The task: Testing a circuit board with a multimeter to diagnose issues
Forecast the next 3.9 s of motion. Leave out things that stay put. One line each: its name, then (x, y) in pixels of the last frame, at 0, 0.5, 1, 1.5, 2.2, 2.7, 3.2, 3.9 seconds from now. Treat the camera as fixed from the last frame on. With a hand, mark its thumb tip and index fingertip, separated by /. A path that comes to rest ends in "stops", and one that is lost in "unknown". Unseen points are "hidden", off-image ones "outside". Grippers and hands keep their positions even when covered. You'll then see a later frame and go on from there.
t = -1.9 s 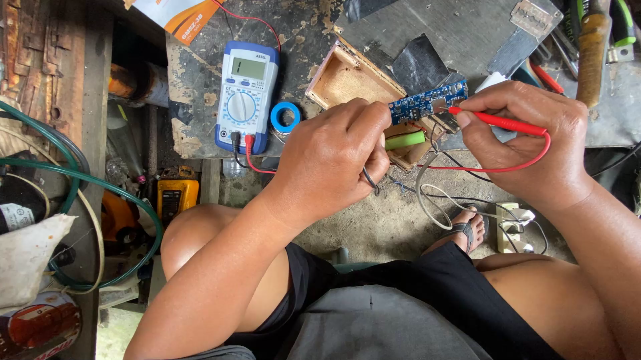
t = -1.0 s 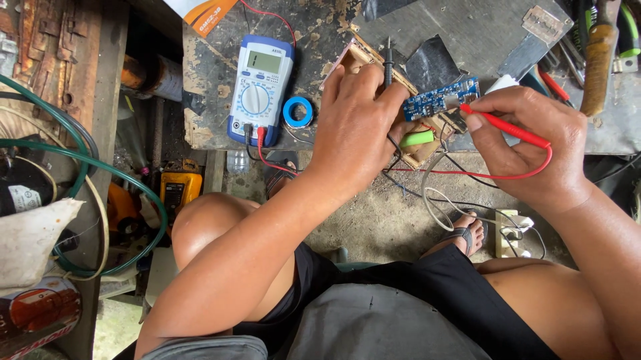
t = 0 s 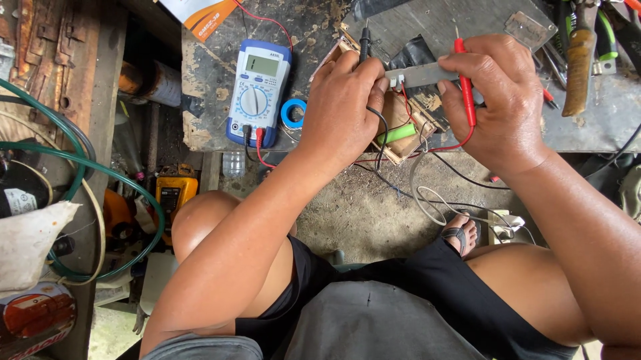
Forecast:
blue circuit board: (421, 75) (421, 84) (431, 82) (425, 93) (421, 101) (426, 100) stops
red multimeter probe: (466, 82) (467, 93) (462, 90) (463, 114) (456, 131) (493, 112) (483, 113) (482, 116)
black multimeter probe: (365, 50) (379, 44) (393, 45) (386, 47) (381, 58) (383, 54) (384, 44) (364, 56)
left hand: (383, 80)/(377, 84) (398, 100)/(386, 88) (398, 89)/(383, 82) (395, 94)/(386, 90) (384, 112)/(384, 99) (382, 110)/(382, 101) (371, 83)/(388, 69) (373, 65)/(375, 59)
right hand: (444, 77)/(444, 63) (448, 81)/(449, 73) (448, 79)/(446, 69) (457, 101)/(449, 96) (439, 114)/(435, 96) (470, 101)/(466, 106) (452, 101)/(454, 111) (455, 103)/(455, 109)

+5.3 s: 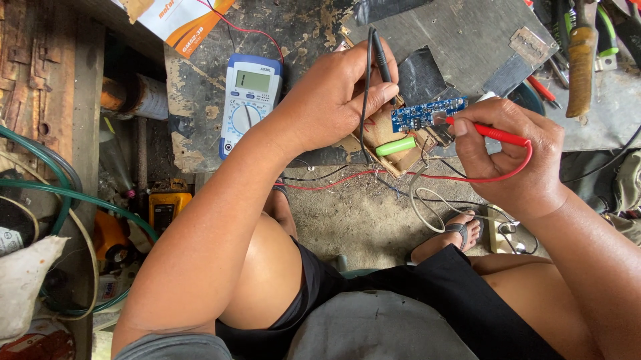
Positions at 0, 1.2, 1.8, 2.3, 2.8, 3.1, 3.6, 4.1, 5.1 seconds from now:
black multimeter probe: (383, 62) (386, 65) (384, 67) (381, 66) (380, 68) (383, 68) (382, 68) (383, 71) (373, 90)
left hand: (393, 88)/(391, 85) (397, 92)/(396, 87) (399, 94)/(386, 98) (397, 95)/(395, 92) (395, 96)/(395, 95) (399, 93)/(397, 90) (398, 95)/(396, 92) (400, 100)/(397, 94) (390, 107)/(386, 103)

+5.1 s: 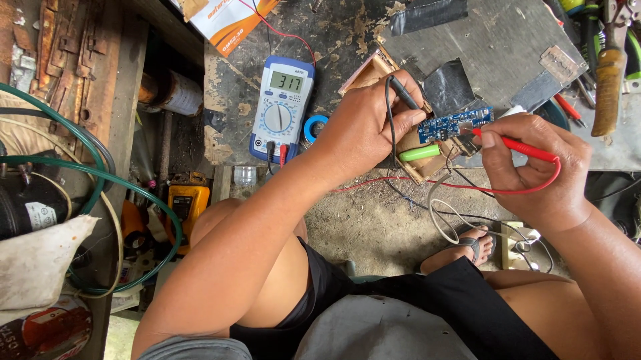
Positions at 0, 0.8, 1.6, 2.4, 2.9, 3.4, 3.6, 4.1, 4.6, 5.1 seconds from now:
black multimeter probe: (406, 96) (405, 100) (410, 109) (425, 106) (422, 98) (422, 96) (423, 95) (434, 105) stops
left hand: (421, 114)/(417, 110) (423, 120)/(420, 115) (424, 127)/(420, 122) (438, 123)/(436, 119) (440, 118)/(436, 115) (442, 118)/(436, 114) (444, 117)/(437, 114) (449, 124)/(447, 118) (455, 122)/(447, 121) (455, 122)/(447, 120)

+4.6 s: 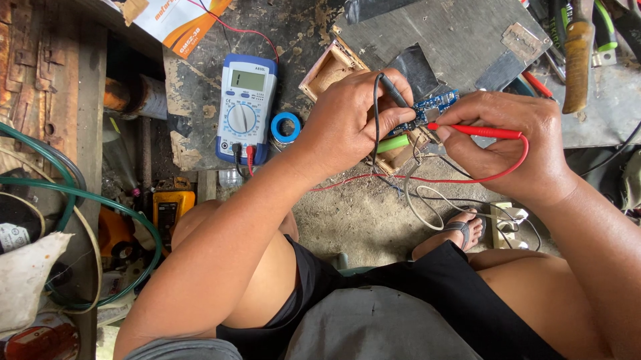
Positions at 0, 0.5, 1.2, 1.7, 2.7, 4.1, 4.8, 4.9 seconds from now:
black multimeter probe: (397, 95) (395, 93) (395, 93) (399, 92) (400, 92) (388, 79) stops
left hand: (414, 112)/(406, 112) (414, 112)/(405, 110) (415, 110)/(406, 110) (418, 109)/(409, 105) (418, 108)/(408, 107) (409, 98)/(400, 95) stops

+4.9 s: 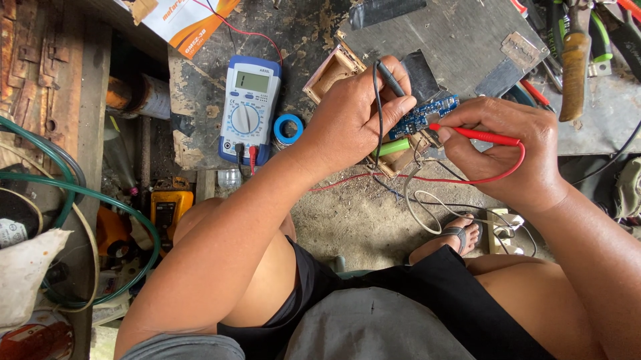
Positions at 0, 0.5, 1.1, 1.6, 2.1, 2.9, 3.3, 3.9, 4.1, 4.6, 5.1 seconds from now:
red multimeter probe: (475, 134) (476, 134) (474, 133) (479, 131) (477, 125) (480, 121) (480, 120) (491, 120) (482, 121) stops
black multimeter probe: (392, 82) (393, 82) (392, 82) (388, 78) (384, 73) (360, 92) (362, 150) (364, 152) stops
left hand: (411, 101)/(403, 98) (412, 101)/(404, 99) (412, 103)/(403, 100) (412, 97)/(401, 96) (408, 89)/(397, 91) (376, 79)/(384, 77) (392, 150)/(379, 112) (389, 134)/(380, 112) (383, 134)/(382, 112) stops
right hand: (442, 124)/(442, 128) (444, 125)/(442, 126) (441, 122)/(442, 126) (447, 119)/(449, 115) (456, 119)/(439, 104) (480, 119)/(454, 124) (480, 117)/(448, 120) (483, 113)/(465, 123) (484, 120)/(459, 127) (486, 125)/(460, 129) (489, 123)/(458, 133)

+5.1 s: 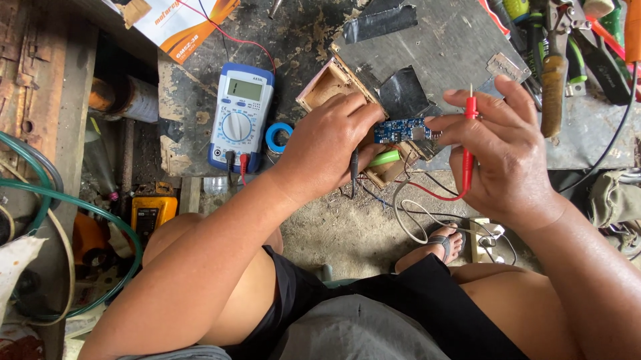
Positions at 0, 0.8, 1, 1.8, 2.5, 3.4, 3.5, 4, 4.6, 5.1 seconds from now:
red multimeter probe: (469, 140) (469, 118) (463, 118) (462, 121) (462, 121) (456, 123) stops
black multimeter probe: (354, 166) (356, 166) (356, 166) (355, 167) (355, 168) (346, 118) (347, 115) (359, 119) (233, 132) (220, 125)
left hand: (373, 146)/(378, 123) (379, 146)/(380, 123) (377, 144)/(380, 124) (371, 146)/(379, 126) (375, 144)/(381, 126) (377, 124)/(371, 113) (380, 120)/(372, 119) (391, 126)/(378, 126) (240, 127)/(225, 125) (239, 128)/(227, 127)
right hand: (477, 139)/(447, 147) (439, 124)/(437, 108) (437, 126)/(435, 119) (437, 130)/(435, 123) (441, 132)/(438, 125) (431, 124)/(431, 115) stops

